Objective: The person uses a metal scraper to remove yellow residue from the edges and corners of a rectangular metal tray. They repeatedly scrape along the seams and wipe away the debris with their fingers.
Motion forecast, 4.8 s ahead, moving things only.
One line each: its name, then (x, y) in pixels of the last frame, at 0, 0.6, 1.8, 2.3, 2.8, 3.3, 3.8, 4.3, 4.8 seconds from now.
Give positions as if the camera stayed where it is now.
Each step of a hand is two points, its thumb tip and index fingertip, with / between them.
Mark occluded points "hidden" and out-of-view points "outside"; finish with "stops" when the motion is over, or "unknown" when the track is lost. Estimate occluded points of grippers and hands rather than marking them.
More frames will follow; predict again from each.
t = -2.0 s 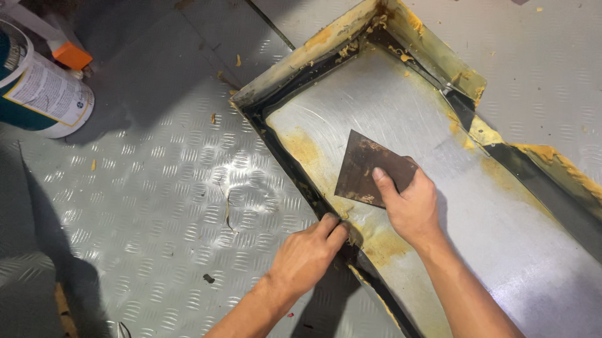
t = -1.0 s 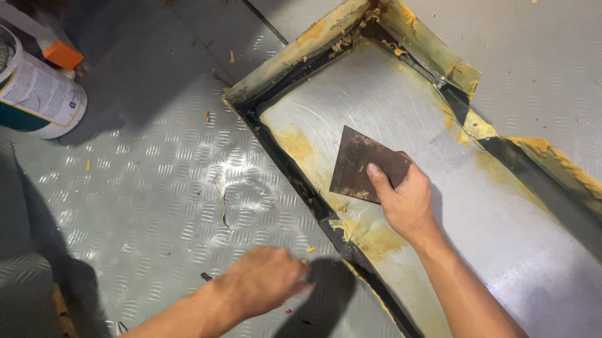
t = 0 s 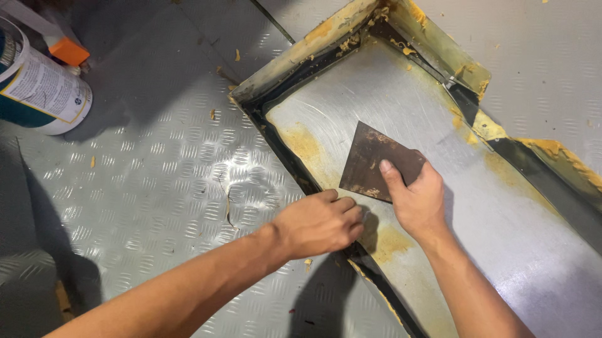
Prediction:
left hand: (344, 235)/(346, 227) (355, 247)/(356, 238) (339, 252)/(346, 241) (349, 239)/(356, 226) (348, 226)/(358, 230) (340, 237)/(346, 228) (319, 278)/(342, 232) (318, 280)/(332, 228) (323, 283)/(337, 228)

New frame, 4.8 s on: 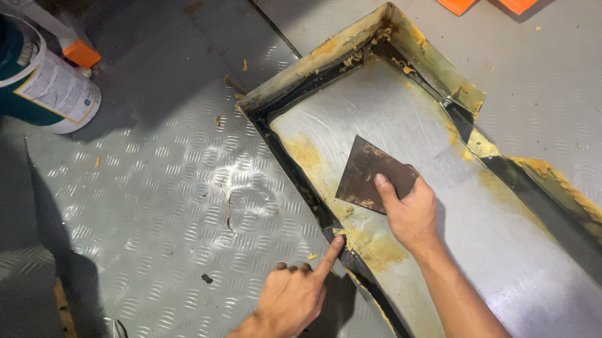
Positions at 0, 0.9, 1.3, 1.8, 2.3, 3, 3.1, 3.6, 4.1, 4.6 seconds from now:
left hand: (321, 287)/(338, 233) (327, 280)/(345, 230) (331, 278)/(350, 232) (318, 284)/(341, 240) (316, 282)/(328, 230) (325, 261)/(344, 218) (324, 252)/(344, 214) (343, 235)/(346, 230) (340, 242)/(345, 235) (339, 247)/(346, 239)

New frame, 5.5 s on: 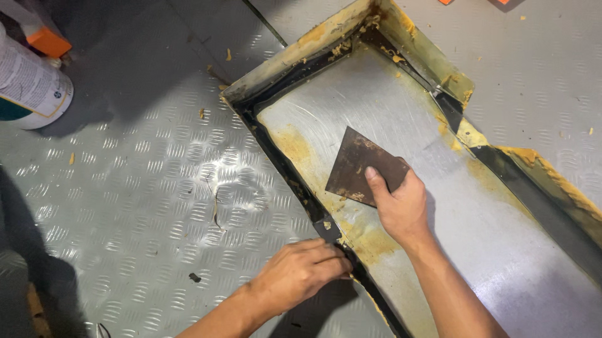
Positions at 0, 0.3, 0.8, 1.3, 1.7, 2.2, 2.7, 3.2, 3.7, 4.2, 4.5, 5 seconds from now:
left hand: (336, 278)/(346, 269) (326, 279)/(345, 265) (295, 248)/(310, 237) (322, 274)/(337, 261) (316, 266)/(325, 256) (329, 275)/(335, 256) (342, 290)/(349, 275) (340, 281)/(344, 270) (338, 274)/(356, 270) (329, 273)/(340, 268) (326, 248)/(324, 245) (334, 273)/(341, 264)

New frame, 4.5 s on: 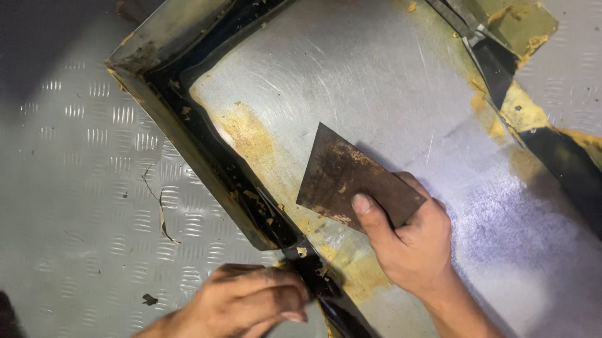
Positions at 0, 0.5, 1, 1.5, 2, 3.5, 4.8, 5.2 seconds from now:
rusty flat metal scraper: (353, 182) (351, 183) outside outside (360, 331) (350, 337) (344, 330) (365, 306)
left hand: (299, 317)/(299, 303) outside/(322, 335) (272, 308)/(275, 292) outside outside/(311, 323) outside/(279, 327) outside/(280, 336) outside/(276, 328)
right hand: (360, 198)/(370, 185) (360, 200)/(370, 189) outside/(394, 325) outside/(373, 331) (356, 337)/(361, 317) outside/(360, 325) outside/(332, 317) (336, 323)/(328, 294)

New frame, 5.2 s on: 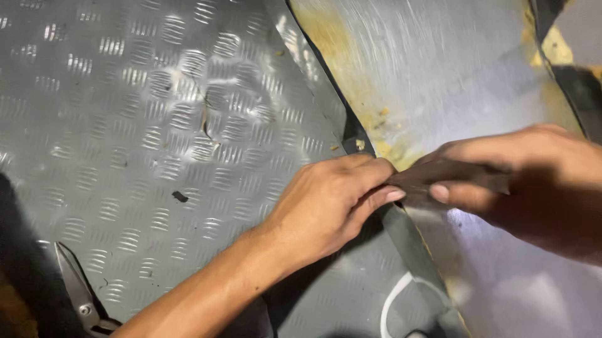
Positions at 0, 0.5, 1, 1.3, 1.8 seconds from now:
rusty flat metal scraper: (444, 180) (404, 179) (432, 180) (426, 170) (468, 166)
left hand: (390, 199)/(379, 190) (382, 184)/(359, 184) (388, 188)/(365, 185) (375, 187)/(368, 160) (367, 201)/(383, 190)
right hand: (418, 195)/(398, 182) (405, 184)/(388, 171) (437, 194)/(419, 182) (449, 187)/(437, 168) (498, 157)/(530, 104)

